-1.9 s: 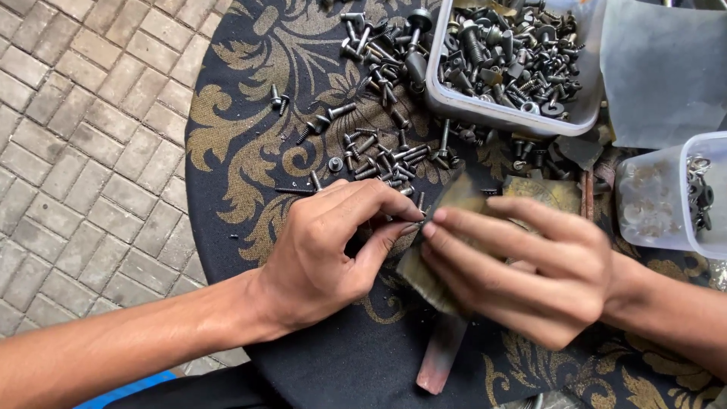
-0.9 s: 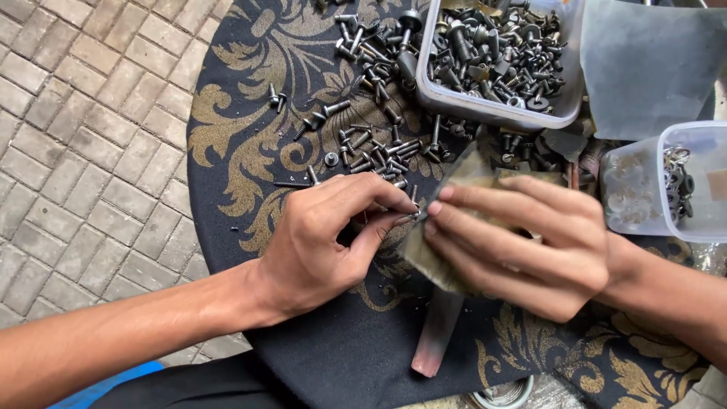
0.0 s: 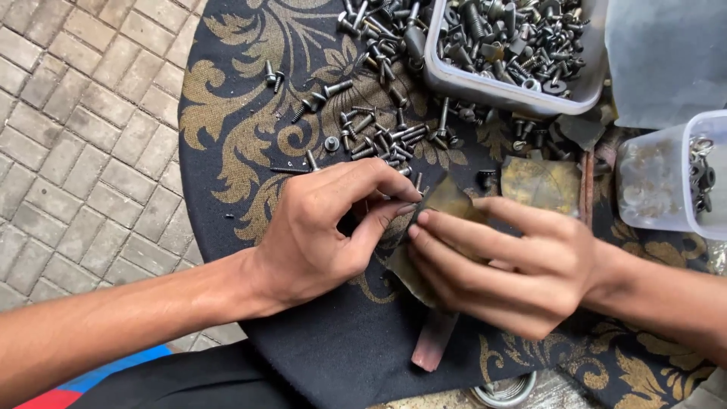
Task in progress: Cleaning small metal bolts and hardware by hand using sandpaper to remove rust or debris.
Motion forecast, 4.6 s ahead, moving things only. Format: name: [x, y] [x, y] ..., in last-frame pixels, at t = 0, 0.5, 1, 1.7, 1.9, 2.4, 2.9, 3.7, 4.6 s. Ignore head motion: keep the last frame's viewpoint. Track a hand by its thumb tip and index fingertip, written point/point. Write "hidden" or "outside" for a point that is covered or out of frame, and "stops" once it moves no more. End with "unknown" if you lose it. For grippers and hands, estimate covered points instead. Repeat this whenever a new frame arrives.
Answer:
worn olive sandpaper piece: [441, 241] [447, 236] [449, 229] [501, 195] [492, 208] [487, 204] [490, 211] [481, 193] [460, 229]
small silver bolt: [417, 203] [419, 201] [419, 201] [423, 201] [419, 202] [421, 194] [433, 213] [424, 213] [419, 220]
left hand: [397, 200]/[405, 201] [399, 199]/[406, 203] [400, 198]/[407, 200] [401, 200]/[412, 200] [408, 202]/[411, 199] [415, 197]/[411, 197] [425, 218]/[425, 215] [417, 218]/[417, 212] [410, 219]/[414, 217]
right hand: [426, 272]/[416, 258] [433, 266]/[424, 250] [432, 245]/[426, 239] [509, 246]/[471, 163] [549, 255]/[456, 172] [481, 221]/[451, 174] [460, 235]/[442, 201] [452, 235]/[434, 212] [432, 256]/[415, 262]

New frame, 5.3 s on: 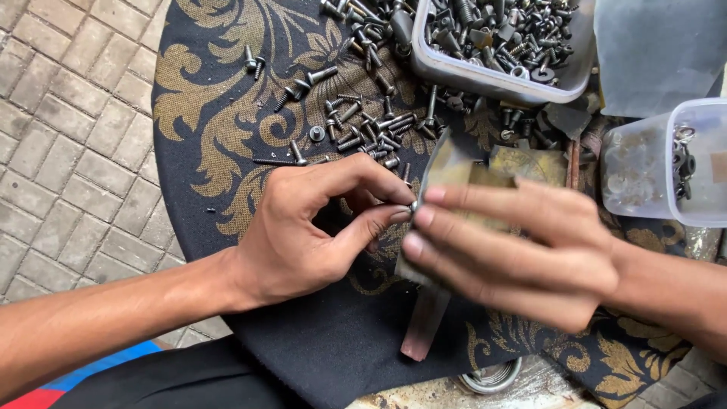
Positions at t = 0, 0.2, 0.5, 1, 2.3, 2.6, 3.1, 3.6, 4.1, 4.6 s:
worn olive sandpaper piece: [454, 209] [463, 199] [460, 203] [456, 205] [455, 213] [462, 193] stops
right hand: [416, 236]/[412, 250] [426, 227]/[414, 232] [417, 226]/[419, 240] [428, 232]/[412, 239] [410, 240]/[406, 255] [424, 221]/[410, 234] [415, 222]/[414, 222] [420, 227]/[408, 228] [438, 217]/[414, 224] [426, 212]/[412, 226]

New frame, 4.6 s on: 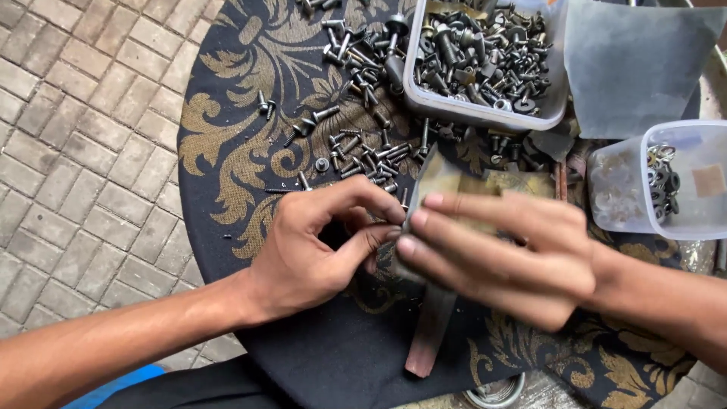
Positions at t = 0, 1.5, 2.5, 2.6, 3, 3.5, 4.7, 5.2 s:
worn olive sandpaper piece: [452, 216] [480, 189] [453, 178] [450, 179] [453, 176] [469, 175] [453, 191] [462, 179]
small silver bolt: [402, 227] [408, 209] [400, 201] [399, 200] [396, 197] [402, 204] [400, 207] [399, 211]
left hand: [394, 225]/[396, 223] [398, 208]/[400, 207] [382, 191]/[389, 187] [383, 193]/[390, 189] [382, 200]/[386, 196] [388, 207]/[390, 198] [391, 216]/[387, 215] [395, 220]/[391, 216]
right hand: [420, 235]/[407, 248] [459, 216]/[424, 199] [456, 225]/[398, 199] [458, 228]/[396, 204] [450, 234]/[401, 210] [450, 246]/[413, 221] [470, 261]/[401, 232] [482, 249]/[405, 223]

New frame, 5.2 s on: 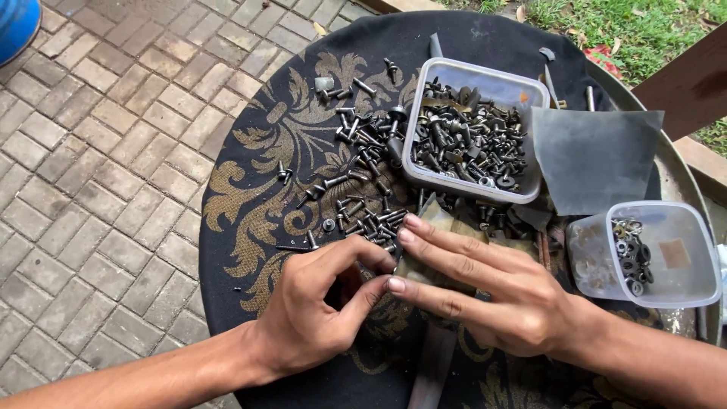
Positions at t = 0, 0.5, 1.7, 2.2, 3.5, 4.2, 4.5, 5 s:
left hand: [389, 279]/[386, 275] [387, 279]/[387, 274] [387, 280]/[384, 276] [383, 282]/[385, 275] [381, 272]/[383, 267] [380, 266]/[384, 262] [380, 269]/[383, 267] [384, 260]/[388, 261]
right hand: [463, 308]/[397, 282] [465, 302]/[401, 277] [462, 317]/[398, 282] [452, 324]/[389, 297] [443, 321]/[389, 288] [432, 288]/[390, 267] [426, 289]/[387, 273] [433, 304]/[392, 289]

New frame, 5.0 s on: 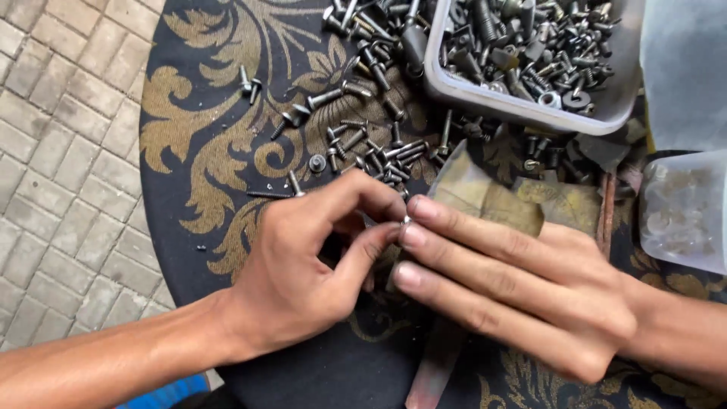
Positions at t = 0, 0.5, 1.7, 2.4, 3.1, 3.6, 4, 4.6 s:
worn olive sandpaper piece: [475, 214] [504, 188] [550, 165] [545, 176] [530, 188] [532, 205] [525, 226] [528, 214]
small silver bolt: [406, 222] [408, 219] [433, 218] [429, 229] [428, 224] [430, 227] [425, 237] [430, 243]
left hand: [392, 222]/[399, 224] [393, 220]/[394, 221] [422, 225]/[424, 218] [421, 240]/[412, 234] [422, 236]/[411, 229] [419, 237]/[415, 229] [412, 241]/[410, 236] [426, 249]/[416, 244]
right hand: [462, 294]/[403, 266] [464, 272]/[419, 238] [502, 249]/[452, 224] [486, 272]/[436, 241] [488, 299]/[430, 237] [465, 285]/[424, 261] [476, 320]/[421, 260] [482, 296]/[426, 264]

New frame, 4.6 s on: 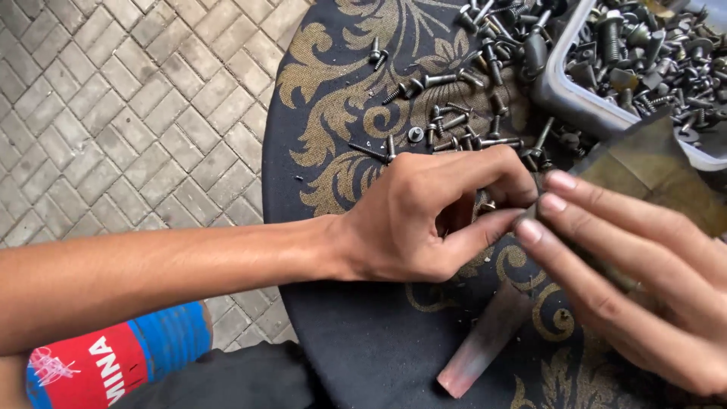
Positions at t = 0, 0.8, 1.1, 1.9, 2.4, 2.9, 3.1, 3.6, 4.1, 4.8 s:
worn olive sandpaper piece: [638, 200] [658, 199] [657, 196] [622, 211] [614, 223] [636, 219] [627, 227] [628, 227] [636, 215] [642, 217]
small silver bolt: [530, 209] [539, 216] [531, 215] [522, 224] [520, 227] [528, 221] [527, 223] [527, 221] [526, 227] [521, 234]
left hand: [523, 216]/[518, 205] [530, 221]/[531, 215] [521, 227]/[521, 218] [508, 232]/[511, 224] [507, 236]/[509, 227] [513, 229]/[517, 223] [512, 225]/[516, 221] [507, 228]/[509, 221] [510, 233]/[518, 225] [505, 237]/[511, 229]
right hand: [564, 273]/[518, 229] [598, 289]/[539, 230] [592, 279]/[544, 224] [568, 287]/[524, 244] [557, 290]/[522, 264] [571, 301]/[525, 252] [563, 292]/[526, 257] [573, 302]/[527, 257] [572, 296]/[529, 260] [558, 262]/[525, 254]

